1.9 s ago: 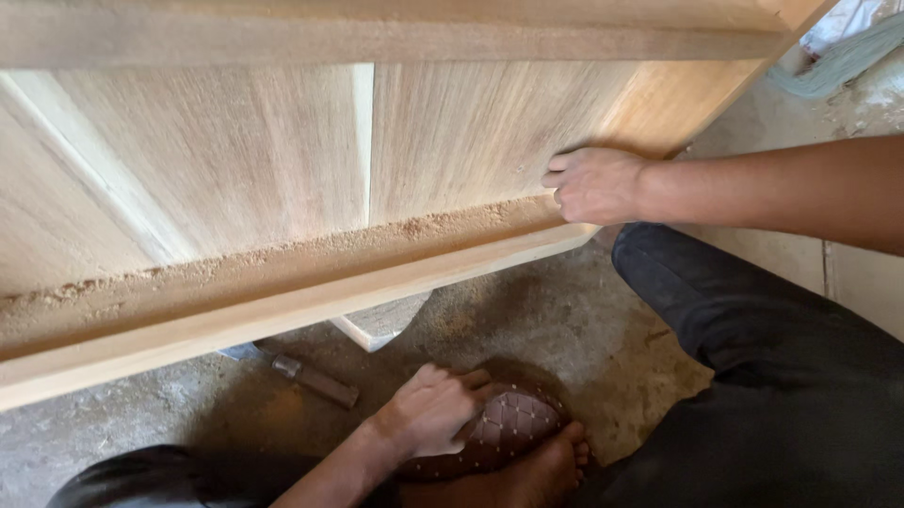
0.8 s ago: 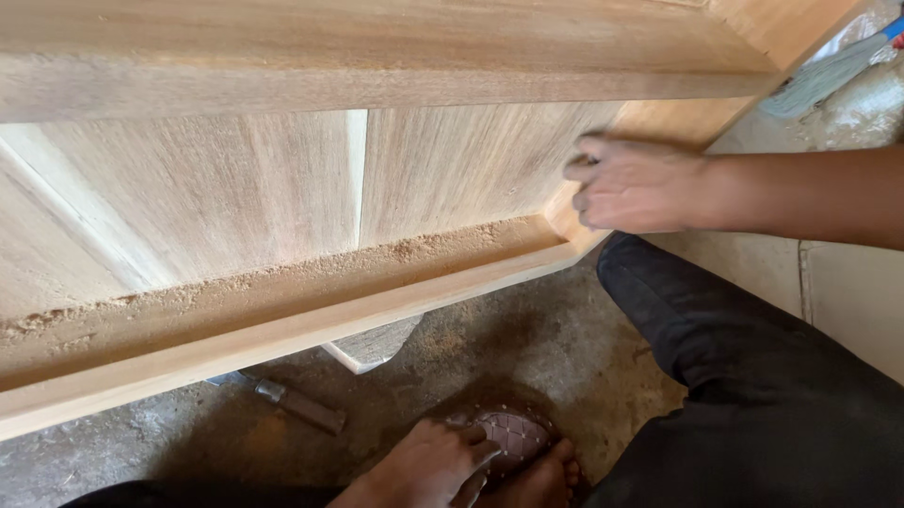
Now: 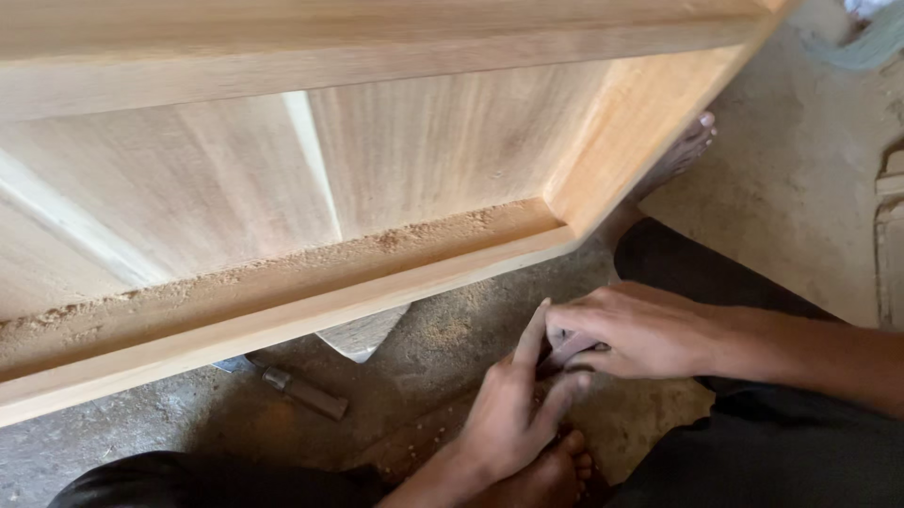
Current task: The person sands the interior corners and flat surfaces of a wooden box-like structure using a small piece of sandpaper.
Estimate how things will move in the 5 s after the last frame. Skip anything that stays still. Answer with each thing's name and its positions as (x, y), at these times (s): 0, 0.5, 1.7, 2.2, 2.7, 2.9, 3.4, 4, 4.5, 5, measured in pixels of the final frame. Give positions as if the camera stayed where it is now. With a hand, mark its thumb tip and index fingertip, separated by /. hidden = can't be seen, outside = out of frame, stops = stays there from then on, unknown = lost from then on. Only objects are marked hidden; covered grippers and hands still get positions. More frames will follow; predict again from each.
small folded piece of brown sandpaper: (554, 353) (564, 231) (596, 239) (606, 222) (582, 249) (596, 242) (578, 253) (565, 248) (585, 233) (597, 249)
left hand: (587, 392)/(545, 304) (560, 236)/(558, 225) (592, 216)/(591, 220) (596, 202)/(595, 200) (582, 219)/(582, 216) (589, 220)/(582, 215) (570, 227)/(563, 224) (560, 227)/(551, 226) (576, 211)/(570, 210) (596, 212)/(596, 219)
right hand: (571, 369)/(561, 343) (607, 261)/(599, 235) (595, 287)/(561, 235) (574, 262)/(545, 227) (663, 244)/(678, 246) (650, 249)/(671, 253) (631, 225)/(666, 231) (626, 229)/(675, 239) (622, 148)/(637, 86) (597, 132)/(617, 154)

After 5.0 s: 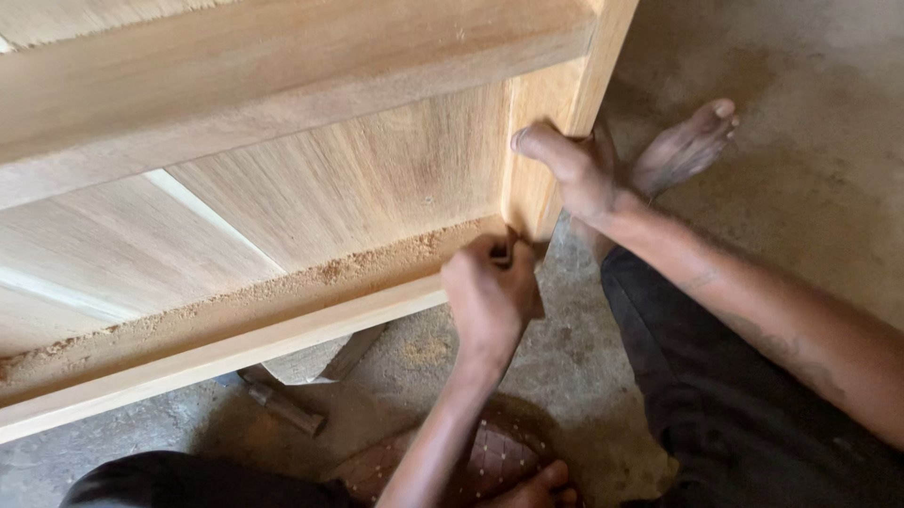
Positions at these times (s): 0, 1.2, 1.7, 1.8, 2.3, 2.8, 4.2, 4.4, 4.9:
small folded piece of brown sandpaper: (527, 275) (529, 288) (528, 252) (536, 279) (501, 272) (519, 237) (503, 251) (517, 199) (498, 241)
left hand: (522, 233)/(530, 239) (521, 241)/(524, 243) (533, 261)/(525, 242) (550, 290)/(520, 241) (503, 279)/(494, 238) (513, 259)/(514, 224) (490, 242)/(504, 209) (507, 222)/(524, 201) (485, 257)/(497, 229)
right hand: (522, 138)/(550, 161) (537, 145)/(540, 156) (553, 134)/(546, 125) (542, 135)/(536, 122) (570, 132)/(563, 134) (571, 127)/(566, 136) (593, 113)/(584, 114) (595, 113)/(581, 112) (597, 110)/(588, 115)

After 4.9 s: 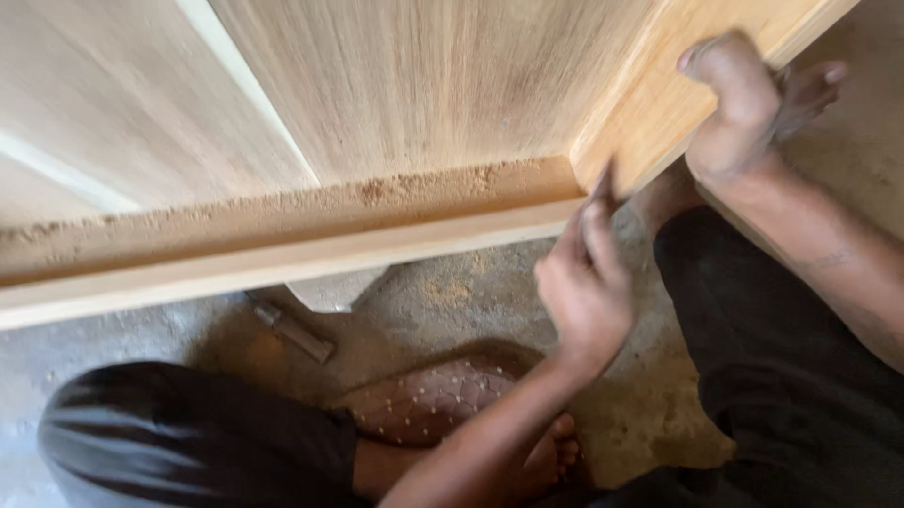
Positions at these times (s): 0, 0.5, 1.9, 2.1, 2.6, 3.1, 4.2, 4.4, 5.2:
small folded piece of brown sandpaper: (600, 190) (597, 345) (603, 222) (603, 223) (645, 186) (617, 223) (610, 200) (603, 215) (616, 209)
left hand: (586, 206)/(596, 179) (599, 361)/(573, 352) (429, 370)/(446, 341) (435, 359)/(450, 332) (430, 345)/(449, 318) (423, 343)/(439, 316) (413, 354)/(425, 335) (412, 352)/(404, 347) (429, 356)/(420, 331)
right hand: (712, 68)/(688, 77) (620, 363)/(619, 291) (647, 214)/(657, 210) (626, 232)/(626, 221) (667, 192)/(690, 167) (641, 227)/(635, 217) (634, 210)/(641, 197) (638, 229)/(624, 223) (637, 228)/(650, 211)

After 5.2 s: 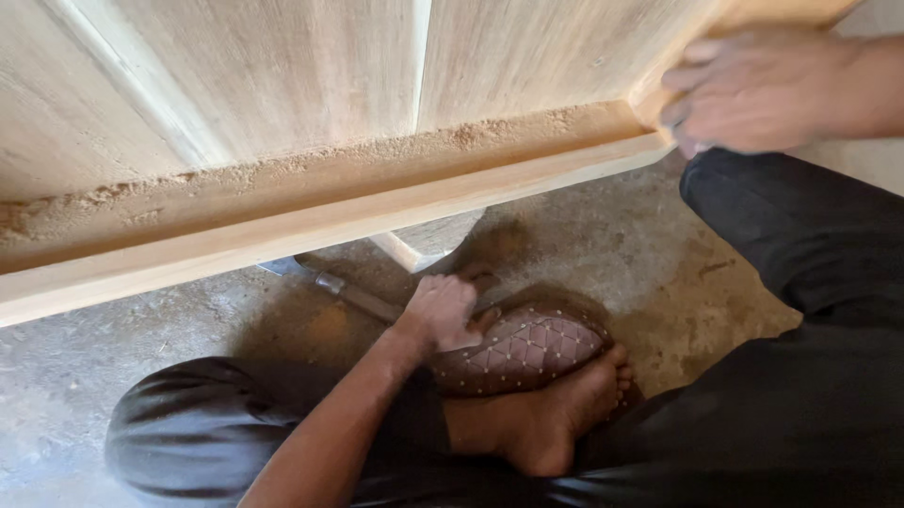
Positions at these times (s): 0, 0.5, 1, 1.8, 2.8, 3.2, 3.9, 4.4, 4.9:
small folded piece of brown sandpaper: (684, 141) (689, 117) (667, 95) (671, 105) (633, 93) (627, 88) (651, 97) (664, 53) (640, 99)
left hand: (494, 317)/(471, 300) (499, 325)/(479, 303) (495, 337)/(482, 313) (490, 337)/(478, 314) (477, 345)/(473, 310) (475, 354)/(453, 336) (486, 346)/(489, 303) (501, 344)/(501, 306) (502, 345)/(477, 337)
right hand: (711, 152)/(714, 140) (707, 126)/(710, 126) (714, 94)/(671, 90) (707, 98)/(668, 110) (667, 96)/(650, 108) (652, 104)/(651, 100) (670, 106)/(667, 109) (693, 67)/(664, 77) (681, 94)/(650, 101)

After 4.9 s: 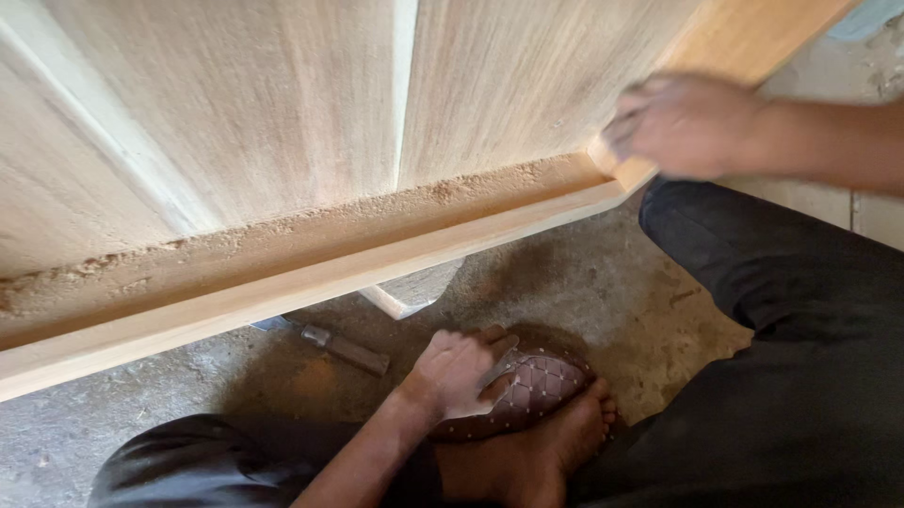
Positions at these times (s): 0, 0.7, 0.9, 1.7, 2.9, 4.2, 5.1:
small folded piece of brown sandpaper: (617, 144) (657, 116) (602, 169) (634, 116) (621, 89) (609, 101) (601, 134)
left hand: (503, 378)/(478, 371) (506, 383)/(488, 370) (503, 395)/(509, 359) (651, 112)/(620, 133) (619, 124)/(619, 136) (618, 129)/(613, 141) (615, 151)/(606, 161)
right hand: (654, 140)/(627, 145) (719, 159)/(650, 123) (659, 204)/(613, 167) (675, 322)/(652, 296) (599, 237)/(586, 213) (590, 221)/(581, 208) (583, 222)/(577, 172)

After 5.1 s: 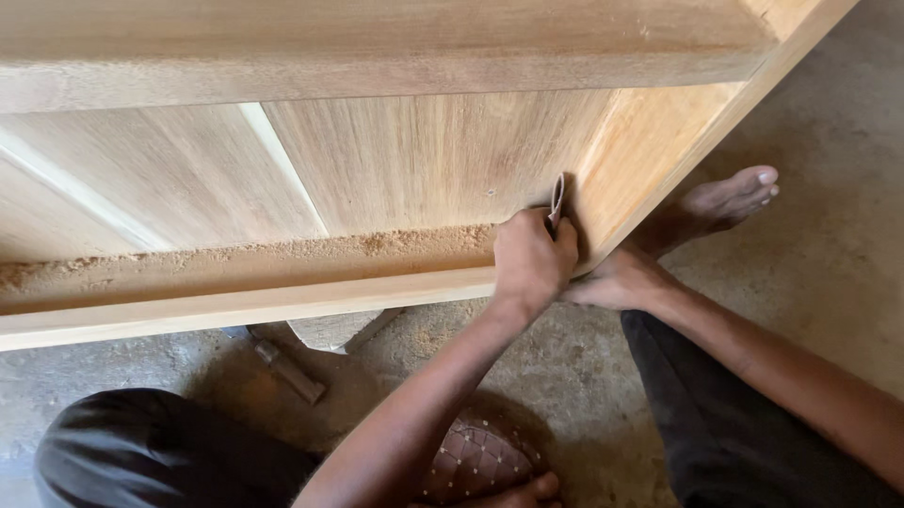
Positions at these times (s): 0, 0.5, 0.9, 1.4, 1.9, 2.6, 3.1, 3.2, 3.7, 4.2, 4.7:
small folded piece of brown sandpaper: (557, 200) (577, 190) (567, 199) (591, 173) (563, 181) (562, 192) (583, 172) (585, 158) (555, 199) (580, 165) (581, 180)
left hand: (566, 222)/(564, 229) (563, 212)/(570, 209) (560, 213)/(563, 227) (566, 220)/(569, 227) (553, 208)/(557, 206) (561, 215)/(554, 221) (573, 212)/(571, 218) (572, 213)/(569, 223) (552, 212)/(553, 178) (568, 197)/(572, 184) (589, 221)/(584, 219)
right hand: (550, 286)/(563, 230) (558, 283)/(572, 240) (555, 278)/(567, 244) (549, 269)/(556, 246) (560, 283)/(562, 246) (555, 291)/(555, 255) (556, 288)/(557, 246) stops

